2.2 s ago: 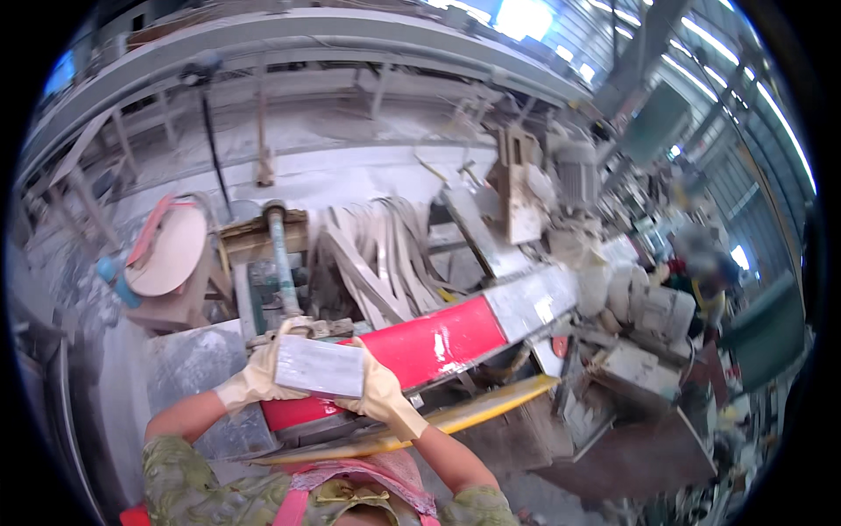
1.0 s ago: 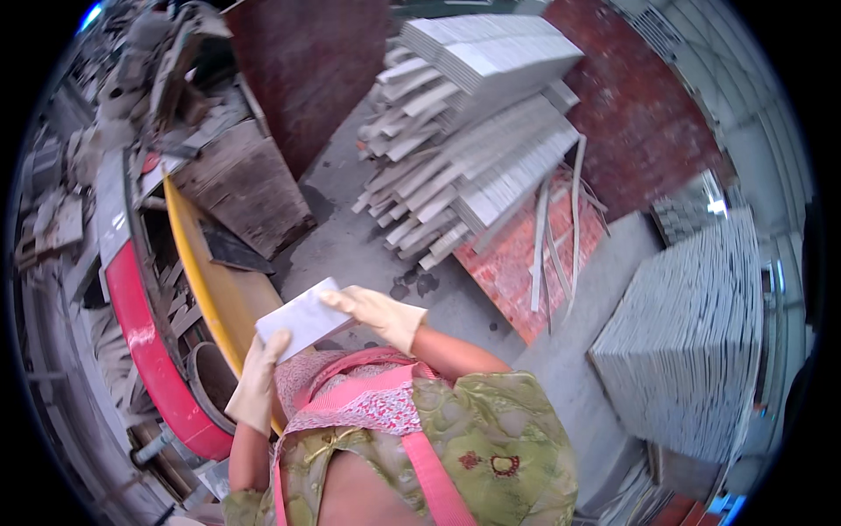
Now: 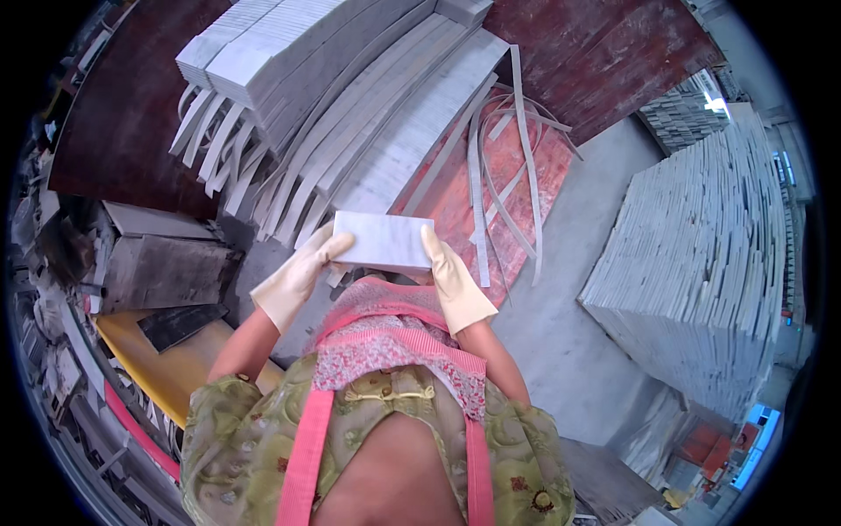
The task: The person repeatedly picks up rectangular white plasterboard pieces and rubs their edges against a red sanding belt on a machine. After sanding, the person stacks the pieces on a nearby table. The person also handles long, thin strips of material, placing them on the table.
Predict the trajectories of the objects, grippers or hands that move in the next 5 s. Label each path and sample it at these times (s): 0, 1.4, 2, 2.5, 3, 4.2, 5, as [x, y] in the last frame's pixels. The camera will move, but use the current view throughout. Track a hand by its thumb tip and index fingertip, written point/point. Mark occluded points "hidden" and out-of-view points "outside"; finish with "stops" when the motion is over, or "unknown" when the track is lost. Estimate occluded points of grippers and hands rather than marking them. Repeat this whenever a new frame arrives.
stack of white rectangular tiles: [382, 242] [447, 30] [450, 15] stops
left hand: [346, 240]/[357, 229] [438, 6]/[434, 18] outside/[431, 14] [437, 6]/[436, 8] [412, 23]/[424, 11] [387, 35]/[393, 40] [389, 36]/[385, 45]
right hand: [429, 231]/[401, 243] [475, 30]/[453, 50] [468, 18]/[474, 23] [445, 36]/[457, 14] [440, 37]/[454, 16] [435, 1]/outside [475, 8]/[481, 6]

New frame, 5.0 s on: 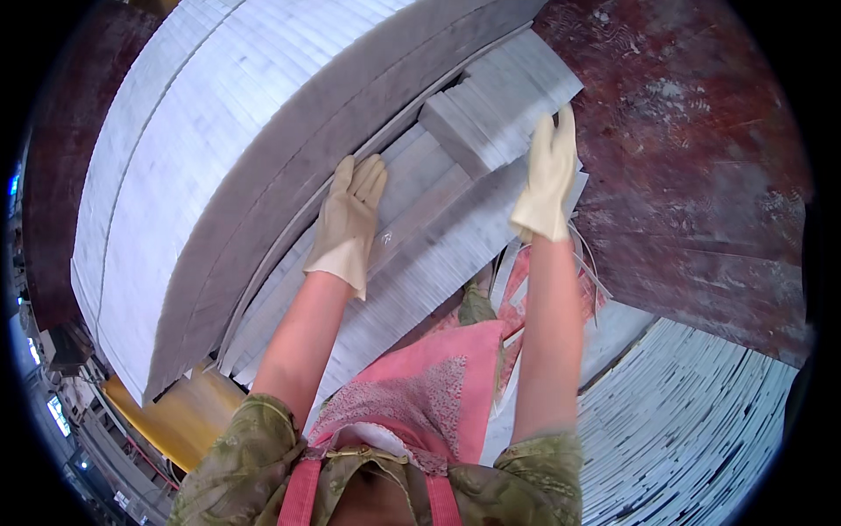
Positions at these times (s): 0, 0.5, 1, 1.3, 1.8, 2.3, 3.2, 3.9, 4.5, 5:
left hand: [345, 166]/[352, 157] [348, 169]/[374, 169] [348, 240]/[348, 212] [351, 248]/[355, 218] [354, 246]/[358, 215] [354, 247]/[356, 217] [355, 247]/[357, 218] [355, 245]/[357, 216] [354, 246]/[358, 215] [343, 236]/[349, 208]
right hand: [539, 115]/[557, 97] [515, 140]/[526, 140] [447, 113]/[479, 81] [448, 119]/[461, 80] [551, 209]/[548, 192] [561, 164]/[541, 154] [444, 118]/[501, 81] [552, 185]/[549, 169] [510, 228]/[509, 215] [415, 300]/[411, 294]

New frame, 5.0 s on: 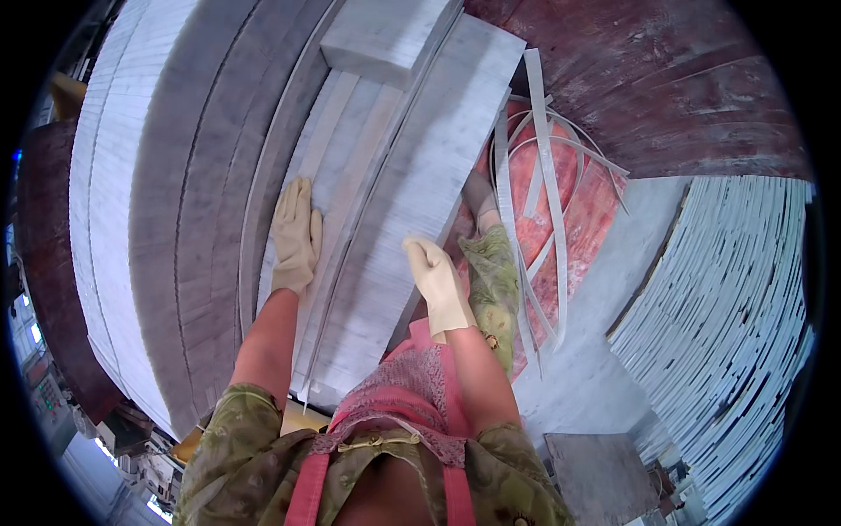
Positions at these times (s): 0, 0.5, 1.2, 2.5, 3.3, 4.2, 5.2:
long thin white strip: [506, 224] [506, 224] [506, 224] [506, 224] [506, 224] [506, 224] [480, 255]
left hand: [314, 208]/[307, 179] [311, 287]/[305, 267] [313, 378]/[318, 370] [328, 377]/[329, 375] [337, 373]/[337, 370] [372, 358]/[371, 345] [405, 273]/[393, 247]
right hand: [413, 241]/[410, 238] [497, 275]/[482, 259] [519, 402]/[520, 398] [499, 417]/[502, 413] [493, 429]/[495, 431] [482, 378]/[478, 380] [481, 248]/[483, 248]

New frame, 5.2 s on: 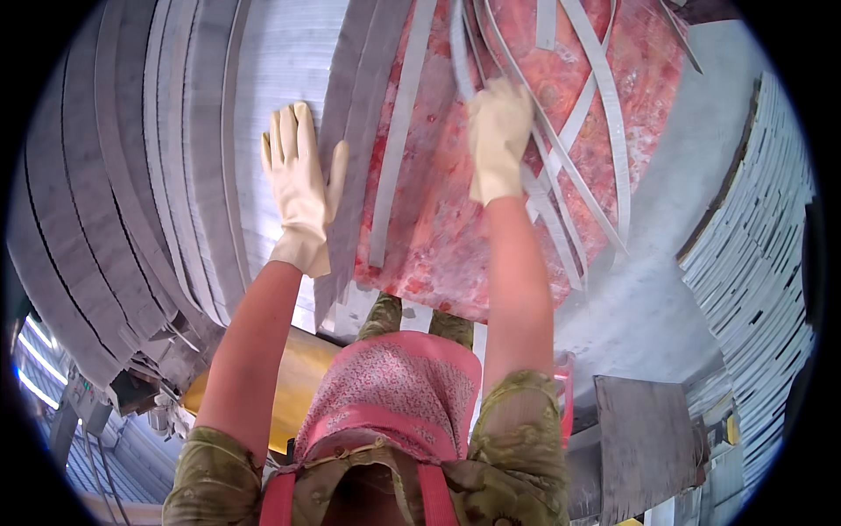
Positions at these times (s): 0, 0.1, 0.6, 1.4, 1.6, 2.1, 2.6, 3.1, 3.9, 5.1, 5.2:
long thin white strip: [489, 125] [479, 151] [518, 163] [526, 188] [533, 184] [528, 176] [434, 202] [411, 216] [427, 206] stops
right hand: [476, 102]/[483, 105] [468, 131]/[471, 136] [510, 149]/[517, 154] [518, 188]/[528, 198] [535, 180]/[546, 173] [529, 186]/[533, 187] [435, 222]/[438, 219] [424, 248]/[422, 241] [504, 203]/[508, 208] [551, 197]/[568, 187] [559, 200]/[566, 191]

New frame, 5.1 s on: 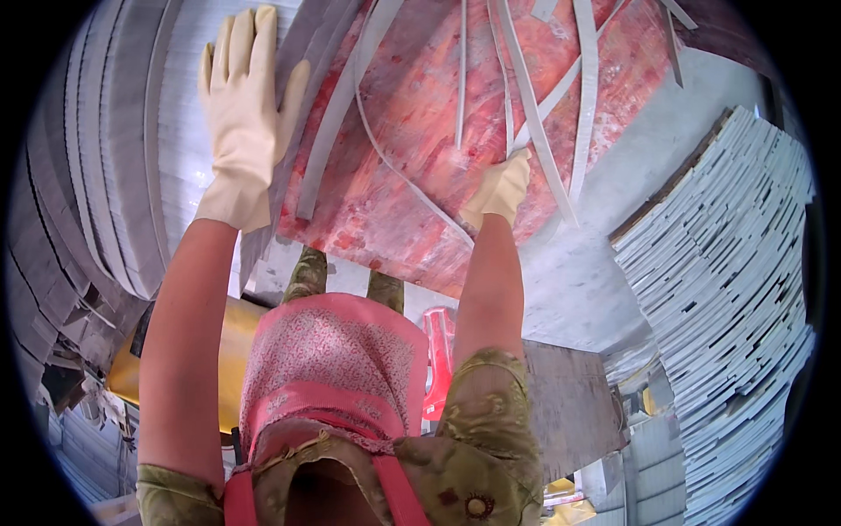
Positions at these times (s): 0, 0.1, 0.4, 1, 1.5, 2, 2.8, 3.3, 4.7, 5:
long thin white strip: [543, 110] [542, 111] [547, 136] [565, 176] [614, 319] hidden [318, 446] [284, 402] [258, 56] [243, 59]
long thin white strip: [507, 112] [514, 119] [542, 152] [558, 186] [593, 387] hidden outside [260, 500] [83, 154] [131, 113]
left hand: [296, 62]/[273, 10] [295, 62]/[270, 11] [297, 64]/[274, 11] [311, 67]/[276, 11] [313, 64]/[283, 9] outside/[519, 519] [279, 521]/[280, 507] [211, 436]/[195, 411] [241, 312]/[220, 292] [234, 283]/[216, 261]
right hand: [501, 162]/[520, 155] [509, 166]/[518, 159] [531, 183]/[531, 177] [545, 184]/[549, 178] [605, 293]/[597, 282] unknown

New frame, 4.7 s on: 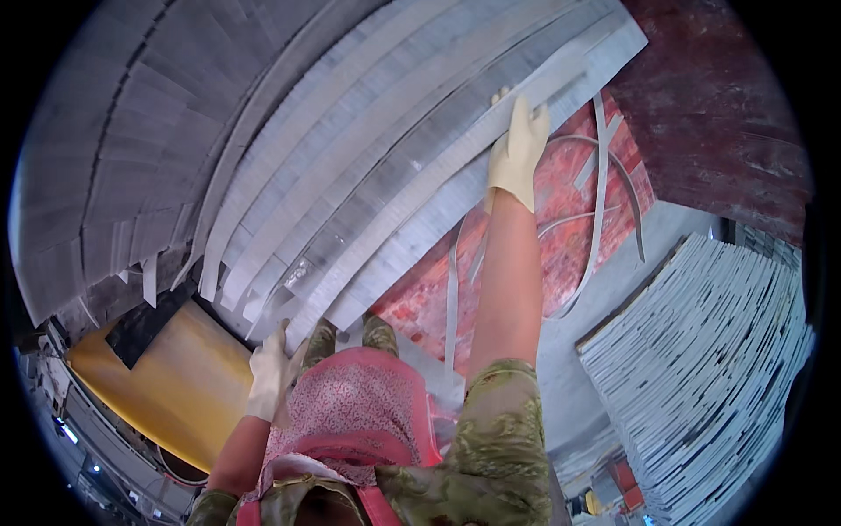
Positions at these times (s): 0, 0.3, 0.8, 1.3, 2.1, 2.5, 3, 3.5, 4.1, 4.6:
long thin white strip: [453, 159] [443, 155] [421, 152] [385, 179] [423, 165] [423, 165] [423, 165] [423, 165] [421, 165] [434, 151]
long thin white strip: [453, 159] [443, 155] [440, 154] [402, 184] [440, 219] [454, 206] [448, 196] [458, 180] [463, 181] [475, 159]
left hand: [306, 345]/[283, 320] [327, 314]/[302, 290] [320, 315]/[291, 295] [307, 309]/[281, 279] [319, 371]/[304, 339] [317, 348]/[323, 343] [340, 318]/[348, 309] [360, 289]/[363, 276] [352, 251]/[347, 211] [349, 249]/[346, 215]
right hand: [521, 99]/[527, 90] [504, 194]/[509, 179] [424, 284]/[416, 271] [421, 288]/[409, 276] [470, 181]/[462, 178] [523, 134]/[517, 127] [479, 151]/[516, 125] [441, 179]/[471, 146] [434, 186]/[463, 151] [428, 186]/[461, 151]

